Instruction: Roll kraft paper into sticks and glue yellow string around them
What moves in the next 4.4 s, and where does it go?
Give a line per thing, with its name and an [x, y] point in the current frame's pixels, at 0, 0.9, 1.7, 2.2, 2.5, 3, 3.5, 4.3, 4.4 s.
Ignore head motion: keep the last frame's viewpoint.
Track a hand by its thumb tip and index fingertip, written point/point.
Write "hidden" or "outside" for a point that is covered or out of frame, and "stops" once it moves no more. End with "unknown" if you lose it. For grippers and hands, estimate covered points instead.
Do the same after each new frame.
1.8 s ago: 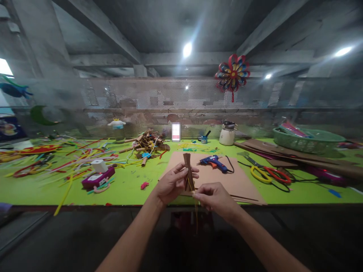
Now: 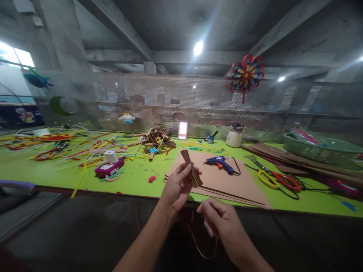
brown kraft paper roll: [191, 168] [198, 169] [204, 171] [198, 167] [197, 155] [192, 159] [196, 157] [200, 159] [200, 159]
thin yellow string: [197, 248] [205, 208] [208, 207] [205, 202] [193, 193] [190, 191] [192, 191] stops
blue hot glue gun: [219, 162] [219, 162] [219, 162] [219, 162] [219, 160] [214, 158] [223, 147] [216, 154] [216, 154]
left hand: [192, 168]/[192, 166] [198, 166]/[198, 165] [206, 174]/[206, 172] [199, 168]/[200, 167] [196, 156]/[198, 154] [191, 157]/[193, 156] [196, 158]/[196, 157] [199, 159]/[200, 159] [200, 159]/[201, 159]
right hand: [203, 202]/[198, 214] [222, 223]/[217, 224] [212, 183]/[210, 187] [214, 186]/[210, 185] [223, 155]/[225, 160] [218, 162]/[221, 164] [224, 151]/[222, 154] [220, 159]/[218, 162] [219, 159]/[218, 163]

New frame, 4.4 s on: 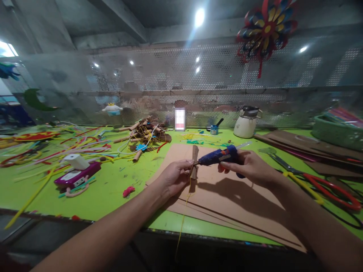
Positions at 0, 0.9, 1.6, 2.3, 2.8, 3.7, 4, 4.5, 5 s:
blue hot glue gun: [219, 156] [219, 160] [220, 160] [221, 159] [221, 160] [220, 167] [221, 166] [220, 168] [223, 163]
left hand: [195, 164]/[196, 164] [195, 167]/[196, 167] [196, 169]/[197, 168] [196, 168]/[197, 168] [196, 170]/[196, 169] stops
right hand: [223, 166]/[222, 170] [224, 170]/[228, 174] [225, 170]/[229, 173] [227, 169]/[229, 171] [226, 171]/[228, 173] [223, 177]/[223, 175] [224, 175]/[224, 174] [223, 176]/[223, 176] [226, 174]/[228, 173]

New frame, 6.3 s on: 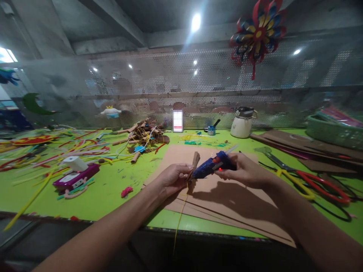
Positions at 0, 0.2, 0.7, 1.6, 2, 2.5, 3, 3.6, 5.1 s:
brown kraft paper roll: [193, 167] [194, 167] [193, 166] [180, 151] [180, 156] [181, 159] stops
thin yellow string: [180, 215] [180, 215] [181, 214] [188, 207] [192, 208] [192, 209] [194, 213] [196, 212] [196, 216]
blue hot glue gun: [213, 165] [216, 160] [222, 152] [225, 171] stops
left hand: [195, 171]/[194, 171] [194, 171]/[194, 172] [194, 169]/[194, 171] [183, 155]/[183, 155] [181, 153]/[181, 158] [177, 152]/[180, 151] [181, 155]/[183, 155] [174, 152]/[176, 154] [179, 153]/[180, 155]
right hand: [217, 174]/[216, 172] [219, 169]/[220, 170] [226, 159]/[228, 166] [184, 164]/[188, 167] [186, 167]/[189, 172] [187, 169]/[190, 173] [184, 169]/[188, 175] stops

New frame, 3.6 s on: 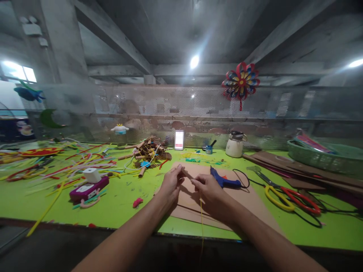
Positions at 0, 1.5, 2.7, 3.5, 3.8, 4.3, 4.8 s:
brown kraft paper roll: [188, 175] [189, 172] [188, 169] [191, 169] [196, 165] [192, 166] [196, 170]
thin yellow string: [202, 219] [203, 221] [188, 214] [195, 221] [197, 218] stops
left hand: [183, 166]/[183, 168] [187, 167]/[187, 169] [185, 165]/[191, 162] [180, 161]/[185, 159] [162, 156]/[164, 156] [178, 161]/[179, 157] [195, 172]/[195, 175]

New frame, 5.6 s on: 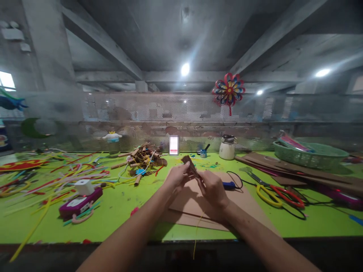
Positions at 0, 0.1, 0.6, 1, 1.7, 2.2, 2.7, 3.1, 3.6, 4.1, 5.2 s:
brown kraft paper roll: [192, 168] [190, 166] [193, 176] [195, 178] [195, 179] [195, 182] [194, 188] [199, 180] [199, 177] [197, 182] [198, 189]
thin yellow string: [198, 225] [199, 225] [198, 228] [198, 227] [198, 226] [198, 226] [197, 225] [196, 227] [198, 227] [198, 229] [198, 235]
left hand: [191, 164]/[193, 168] [189, 163]/[191, 164] [195, 171]/[197, 172] [197, 172]/[200, 173] [199, 174]/[202, 174] [200, 175]/[202, 176] [201, 180]/[201, 187] [204, 183]/[200, 183] [204, 182]/[203, 185] [201, 185]/[201, 187] [205, 189]/[206, 191]

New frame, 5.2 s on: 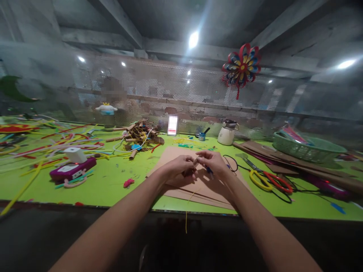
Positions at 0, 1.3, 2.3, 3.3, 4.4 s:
brown kraft paper roll: [192, 168] [188, 151] [178, 144] [199, 161] [185, 157]
thin yellow string: [187, 208] [194, 179] [181, 172] [192, 191] [179, 187]
right hand: [198, 160]/[196, 155] [193, 156]/[194, 161] [193, 165]/[195, 176] [204, 148]/[204, 155] [211, 170]/[211, 166]

